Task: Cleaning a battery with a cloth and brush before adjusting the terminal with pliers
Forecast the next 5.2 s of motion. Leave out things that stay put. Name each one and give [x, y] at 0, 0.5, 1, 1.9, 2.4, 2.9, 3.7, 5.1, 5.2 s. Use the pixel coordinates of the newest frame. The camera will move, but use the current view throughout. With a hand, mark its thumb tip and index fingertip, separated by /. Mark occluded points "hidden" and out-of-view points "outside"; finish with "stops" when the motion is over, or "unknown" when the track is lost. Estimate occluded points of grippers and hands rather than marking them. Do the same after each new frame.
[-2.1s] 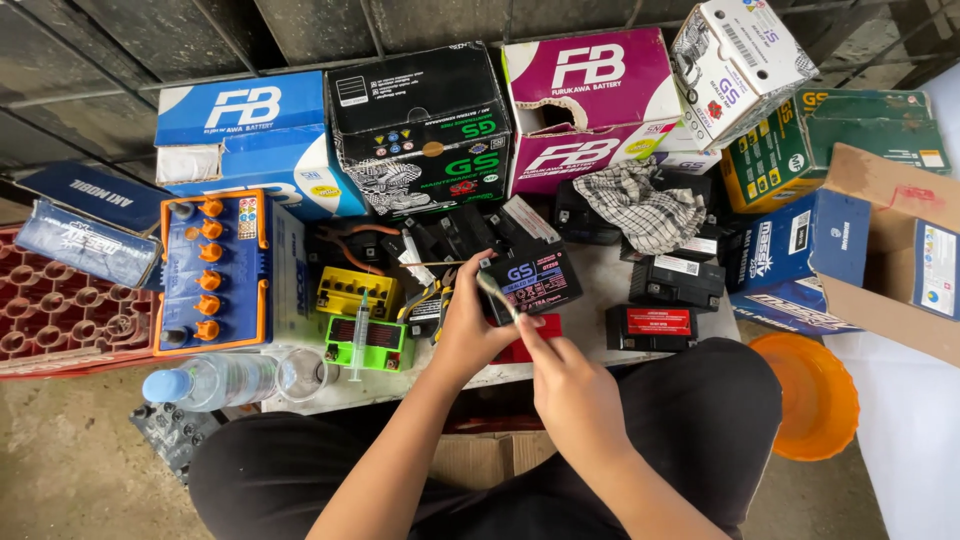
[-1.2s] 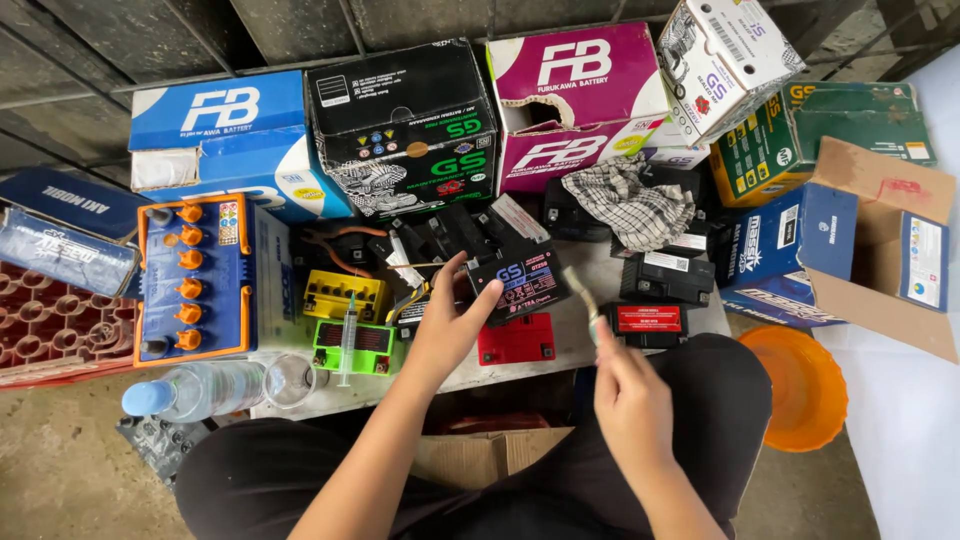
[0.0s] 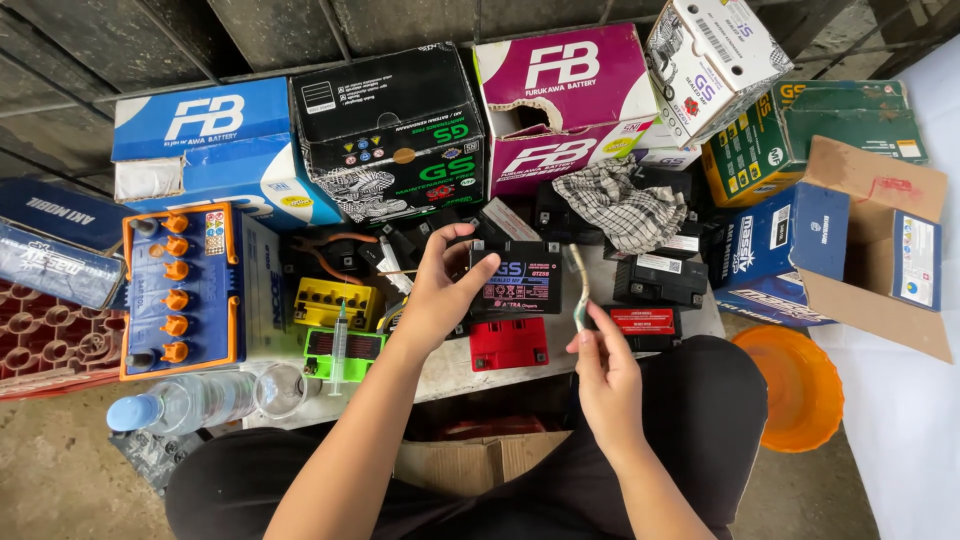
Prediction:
white and teal toothbrush: [582, 312] [569, 255] [577, 265] [573, 298] [555, 300] [572, 311] [583, 331] [540, 336] [536, 332]
left hand: [493, 260]/[474, 232] [492, 252]/[468, 221] [506, 299]/[472, 252] [510, 314]/[475, 241] [511, 316]/[481, 253] [510, 316]/[480, 254] [509, 315]/[481, 254] [478, 298]/[491, 255] [481, 295]/[491, 254]
right hand: [584, 339]/[585, 304] [535, 271]/[546, 247] [547, 290]/[553, 257] [576, 331]/[578, 284] [568, 347]/[555, 295] [577, 353]/[571, 306] [585, 372]/[585, 331] [555, 378]/[544, 344] [552, 374]/[539, 338]

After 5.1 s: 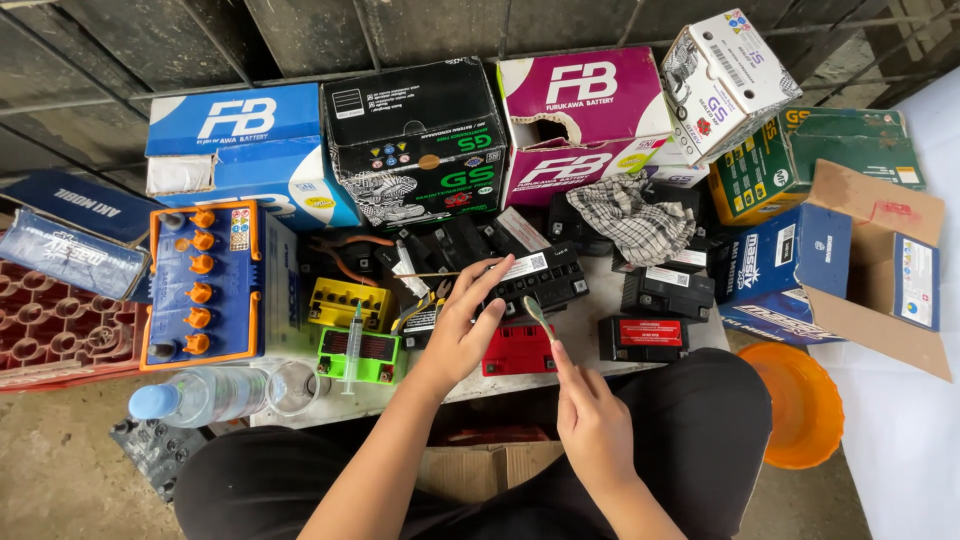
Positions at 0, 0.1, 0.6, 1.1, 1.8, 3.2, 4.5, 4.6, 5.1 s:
white and teal toothbrush: [554, 342] [550, 338] [561, 345] [537, 356] [552, 346] [475, 348] [511, 361] [508, 352] [508, 354]
left hand: [497, 301]/[511, 261] [501, 299]/[511, 260] [501, 298]/[510, 260] [485, 291]/[509, 260] [479, 297]/[491, 255] [481, 347]/[473, 322] [524, 363]/[481, 314] stops
right hand: [567, 384]/[558, 349] [564, 380]/[554, 344] [583, 386]/[558, 345] [541, 389]/[538, 349] [555, 376]/[551, 336] [590, 308]/[606, 281] [580, 242]/[547, 240] stops

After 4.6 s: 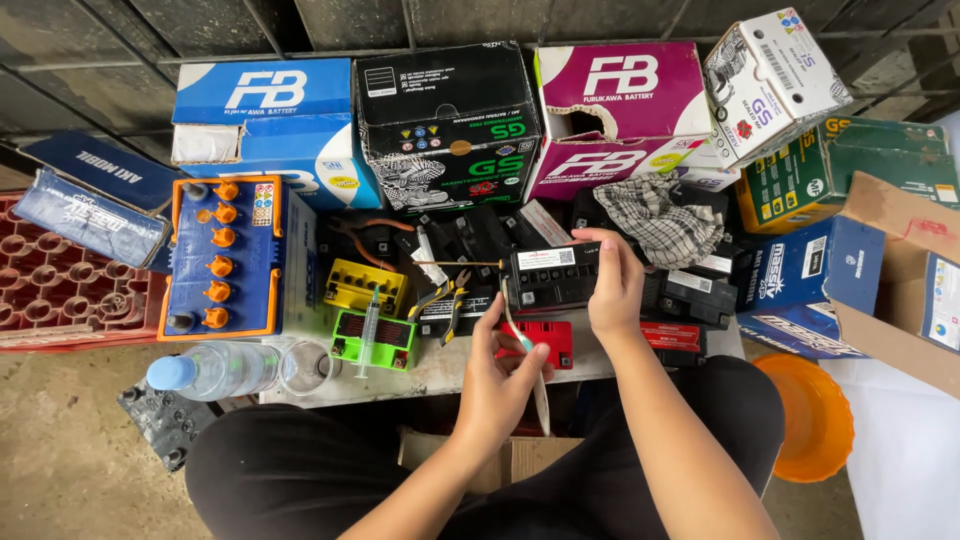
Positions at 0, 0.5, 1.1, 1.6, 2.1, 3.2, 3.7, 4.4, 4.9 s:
right hand: [610, 241]/[575, 237] [608, 243]/[577, 236] [634, 243]/[607, 212] [624, 243]/[605, 214] [615, 243]/[601, 216] stops

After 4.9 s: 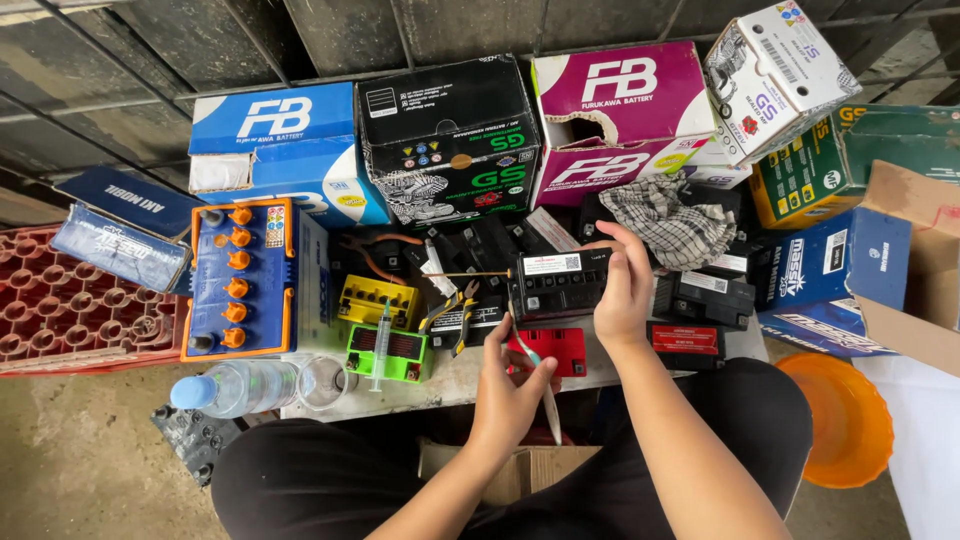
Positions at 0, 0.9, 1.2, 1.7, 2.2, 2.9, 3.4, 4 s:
white and teal toothbrush: [535, 359] [532, 354] [528, 341] [529, 344] [529, 331] [529, 337] stops
left hand: [550, 362]/[507, 317] [547, 358]/[502, 315] [539, 344]/[495, 304] [543, 345]/[498, 305] [542, 333]/[498, 293] [544, 342]/[500, 298] [544, 335]/[502, 291] [545, 343]/[500, 295]
right hand: [618, 252]/[598, 227] [615, 255]/[594, 228] [612, 255]/[593, 227] [611, 254]/[593, 227] [613, 255]/[590, 236] [612, 257]/[587, 251] stops

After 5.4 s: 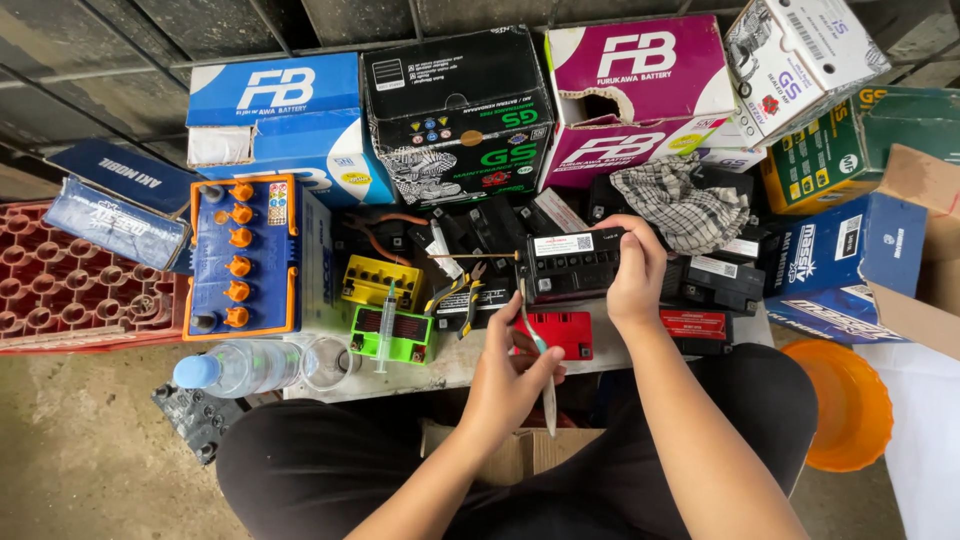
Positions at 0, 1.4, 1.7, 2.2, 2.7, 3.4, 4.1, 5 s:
white and teal toothbrush: [540, 347] [541, 324] [537, 321] [538, 307] [542, 331] [547, 319] [544, 312] [548, 348]
left hand: [555, 353]/[515, 300] [555, 328]/[511, 277] [553, 326]/[512, 276] [547, 308]/[507, 260] [560, 336]/[513, 283] [558, 321]/[512, 272] [554, 314]/[511, 264] [566, 357]/[528, 300]

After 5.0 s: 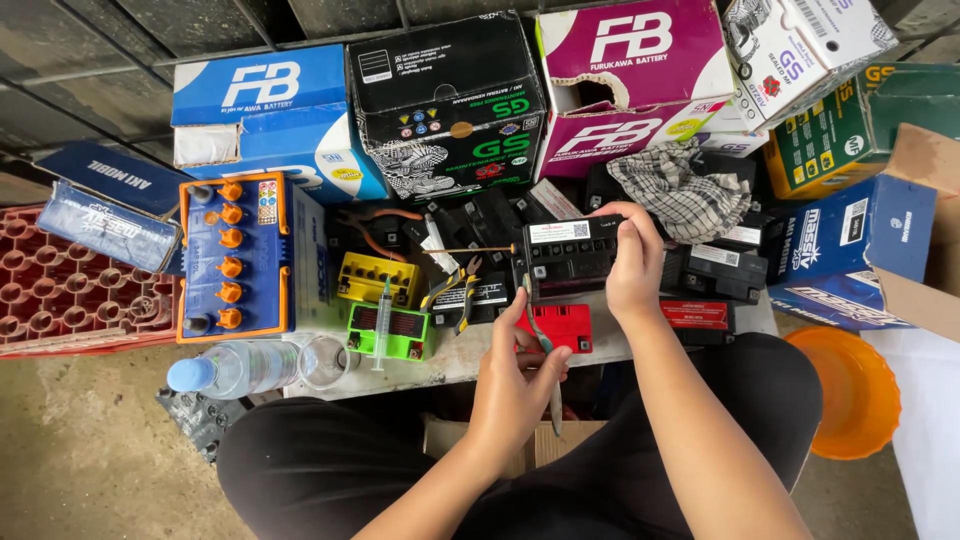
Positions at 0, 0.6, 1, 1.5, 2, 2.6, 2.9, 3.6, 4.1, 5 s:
white and teal toothbrush: [545, 343] [572, 355] [599, 358] [614, 305] [630, 306] [610, 309] [602, 314] [653, 285] [623, 295] [622, 294]
left hand: [563, 352]/[522, 295] [582, 374]/[544, 306] [600, 374]/[557, 295] [561, 319]/[534, 237] [563, 296]/[550, 209] [564, 295]/[550, 211] [560, 294]/[549, 213] [554, 297]/[555, 217] [563, 293]/[564, 215] [567, 292]/[563, 215]
right hand: [626, 225]/[597, 220] [680, 276]/[682, 236] [602, 367]/[575, 344] [602, 311]/[602, 299] [617, 306]/[622, 286] [596, 317]/[598, 304] [588, 318]/[592, 306] [647, 293]/[650, 274] [615, 300]/[617, 283] [620, 303]/[621, 292]

